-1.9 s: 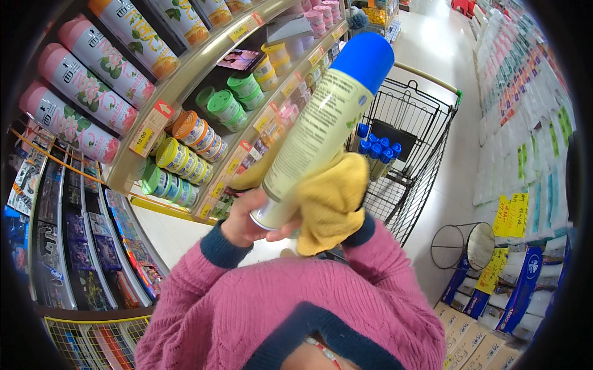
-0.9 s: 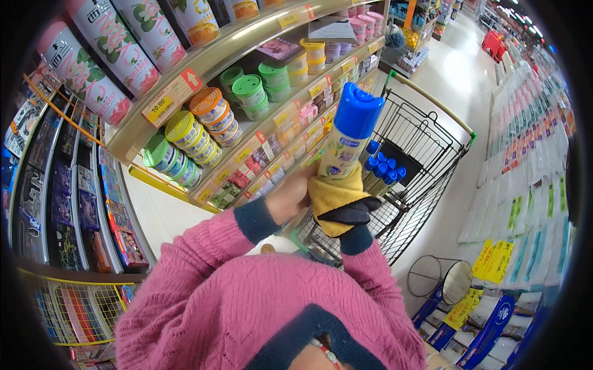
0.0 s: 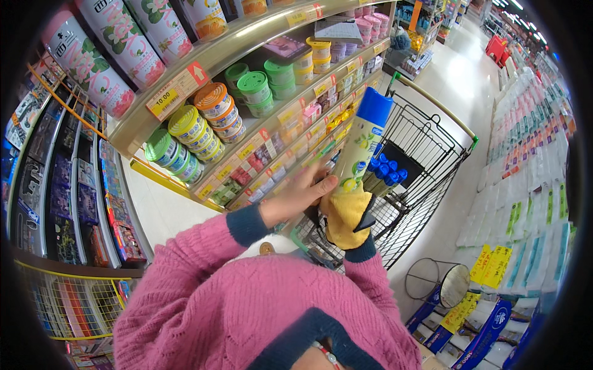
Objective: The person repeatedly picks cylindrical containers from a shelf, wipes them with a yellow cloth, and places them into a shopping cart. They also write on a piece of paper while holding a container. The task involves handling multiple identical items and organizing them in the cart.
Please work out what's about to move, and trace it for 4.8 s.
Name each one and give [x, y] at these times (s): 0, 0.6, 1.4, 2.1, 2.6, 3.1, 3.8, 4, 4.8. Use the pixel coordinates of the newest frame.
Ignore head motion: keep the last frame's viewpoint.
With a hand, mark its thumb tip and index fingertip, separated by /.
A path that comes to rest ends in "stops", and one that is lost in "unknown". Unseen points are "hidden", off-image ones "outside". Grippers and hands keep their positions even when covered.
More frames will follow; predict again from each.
yellow cleaning cloth: [347, 218] [351, 244] [409, 259] [402, 260] [399, 263] [395, 264] [365, 193] [336, 164] [299, 174]
pale green spray can with blue cap: [359, 150] [387, 215] [390, 179] [386, 178] [386, 198] [401, 189] stops
left hand: [335, 176]/[335, 159] [372, 227]/[382, 198] [402, 160]/[395, 166] [391, 179]/[383, 170] [387, 208]/[384, 201] [396, 194]/[389, 188] [300, 126]/[300, 94] [73, 103]/[52, 57] unknown
right hand: [329, 204]/[325, 193] [324, 211]/[337, 177] [424, 240]/[417, 252] [416, 244]/[408, 251] [413, 250]/[395, 264] [408, 252]/[393, 262] [373, 158]/[359, 174] [324, 140]/[326, 156] [279, 160]/[285, 169]

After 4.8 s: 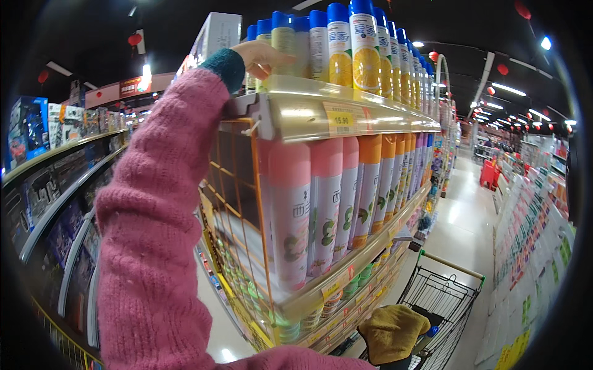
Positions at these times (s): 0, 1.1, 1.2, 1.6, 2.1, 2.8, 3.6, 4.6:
yellow cleaning cloth: [392, 333] [391, 327] [390, 329] [418, 328] [387, 331] [425, 322] [424, 338] [408, 340]
pale green spray can with blue cap: [283, 48] [273, 279] [274, 342] [395, 302] [366, 332] [412, 337] [427, 307] [411, 303]
right hand: [376, 327]/[383, 332] [386, 320]/[388, 318] [393, 321]/[394, 315] [406, 326]/[415, 304] [379, 325]/[380, 318] [425, 320]/[443, 300] [421, 318]/[428, 305] [396, 328]/[404, 318]

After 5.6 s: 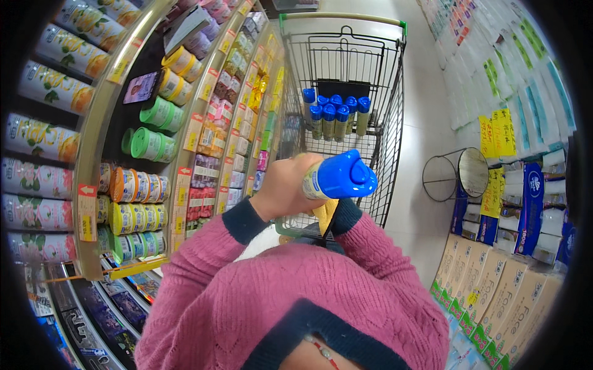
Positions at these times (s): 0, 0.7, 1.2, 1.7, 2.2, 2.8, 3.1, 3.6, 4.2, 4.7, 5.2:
yellow cleaning cloth: [325, 215] [381, 183] [387, 189] [392, 208] [390, 215] [315, 175] [232, 201] [203, 199] [199, 220] [208, 195] [215, 191]
pale green spray can with blue cap: [326, 179] [306, 139] [311, 141] [334, 148] [345, 131] hidden hidden hidden hidden hidden hidden
left hand: [330, 193]/[328, 158] [311, 106]/[315, 118] [320, 107]/[322, 121] [350, 145]/[341, 140] [355, 128]/[350, 131] [191, 143]/[161, 100] unknown
right hand: [300, 181]/[289, 168] [376, 149]/[375, 161] [387, 157]/[385, 175] [396, 181]/[390, 206] [398, 190]/[388, 216] [324, 119]/[311, 173] [224, 147]/[215, 183] [190, 169]/[199, 172] [192, 178]/[190, 204] [207, 152]/[201, 175] [220, 142]/[203, 172]

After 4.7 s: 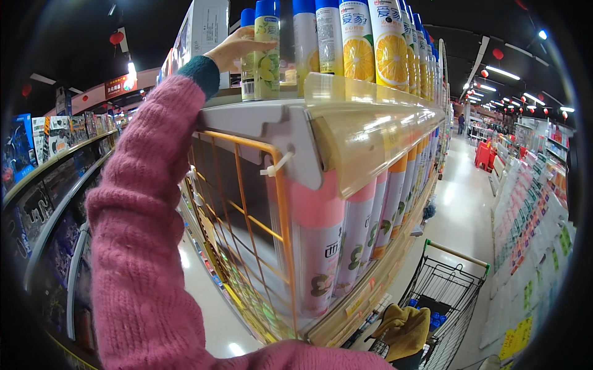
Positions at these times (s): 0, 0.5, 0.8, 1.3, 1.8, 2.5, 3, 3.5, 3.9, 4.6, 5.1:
yellow cleaning cloth: [404, 331] [399, 332] [402, 336] [406, 340] [421, 351] [451, 348] [458, 353] [455, 327] [471, 334] [473, 333] [468, 329]
pale green spray can with blue cap: [247, 55] [249, 57] [238, 56] hidden hidden [442, 330] [444, 334] [421, 361] [422, 363] [440, 362] [441, 359]
pale green spray can with blue cap: [267, 51] [268, 55] [257, 47] hidden hidden [449, 357] [432, 330] [416, 344] [405, 355] [426, 353] [416, 355]
left hand: [278, 44]/[262, 31] [278, 55]/[270, 43] [265, 48]/[248, 36] unknown
right hand: [423, 309]/[413, 319] [421, 308]/[406, 319] [423, 311]/[409, 321] [432, 312]/[412, 329] [429, 326]/[417, 348] [452, 336]/[442, 345] [448, 342]/[453, 341] [448, 324]/[449, 316] [464, 323]/[457, 323] [466, 326]/[467, 322] [469, 319]/[460, 320]

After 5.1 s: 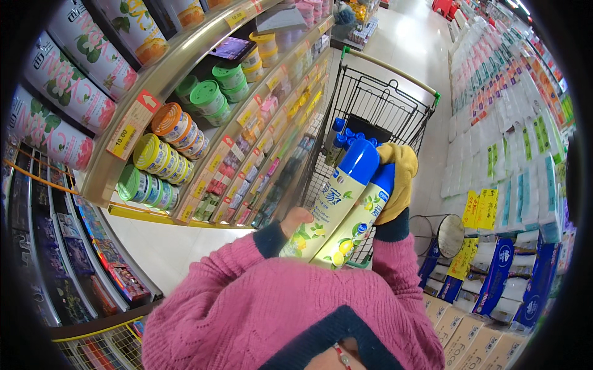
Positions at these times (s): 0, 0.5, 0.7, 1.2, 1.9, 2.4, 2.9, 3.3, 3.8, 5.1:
yellow cleaning cloth: [397, 178] [391, 195] [375, 199] [346, 241] [369, 210] [367, 202] [406, 220] [410, 244] [402, 237] [420, 181]
pale green spray can with blue cap: [358, 218] [358, 208] [347, 217] [322, 213] [351, 203] [351, 190] [356, 195] [344, 164] [349, 161] [349, 161]
pale green spray can with blue cap: [331, 201] [329, 201] [313, 186] [304, 182] [379, 250] [380, 247] [373, 177] [367, 164] [375, 165] [382, 202]
left hand: [309, 218]/[342, 208] [325, 202]/[339, 183] [312, 181]/[326, 168] [297, 194]/[312, 161] [355, 255]/[368, 230] [351, 244]/[365, 229] [357, 201]/[360, 180] [355, 179]/[352, 166] [367, 183]/[362, 168] [356, 242]/[356, 208]
right hand: [396, 159]/[380, 158] [390, 174]/[381, 166] [371, 180]/[360, 173] [320, 227]/[309, 227] [358, 186]/[340, 176] [363, 184]/[343, 175] [401, 205]/[398, 200] [400, 234]/[408, 228] [395, 229]/[399, 220] [413, 161]/[404, 152]

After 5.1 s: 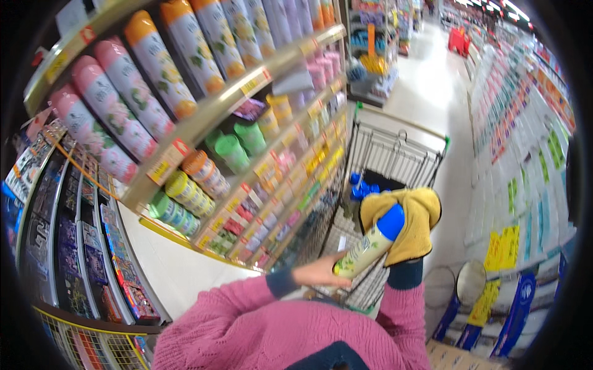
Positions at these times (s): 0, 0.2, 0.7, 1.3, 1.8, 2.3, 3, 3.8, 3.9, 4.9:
yellow cleaning cloth: [410, 222] [381, 229] [385, 244] [340, 271] [358, 270] [383, 282] [383, 288] [379, 285] [379, 284] [378, 276]
pale green spray can with blue cap: [370, 242] [349, 254] [385, 231] [368, 229] [358, 230] [353, 207] [357, 203] stops
pale green spray can with blue cap: [353, 183] [353, 183] [353, 183] [353, 183] [353, 183] [353, 183] [353, 183] [359, 165] [360, 161] [355, 154]
left hand: [351, 283]/[355, 253] [344, 282]/[345, 270] [335, 239]/[332, 224] [346, 245]/[341, 214] [355, 242]/[352, 222] [354, 217]/[347, 206] [352, 208]/[346, 199] [363, 167]/[356, 159] [364, 162]/[357, 153] [359, 157]/[355, 142]
right hand: [402, 203]/[394, 196] [384, 206]/[377, 201] [361, 234]/[365, 233] [327, 250]/[316, 261] [341, 268]/[353, 264] [384, 279]/[382, 273] [399, 283]/[383, 275] [396, 281]/[381, 273] [395, 280]/[382, 272] [392, 270]/[379, 262]

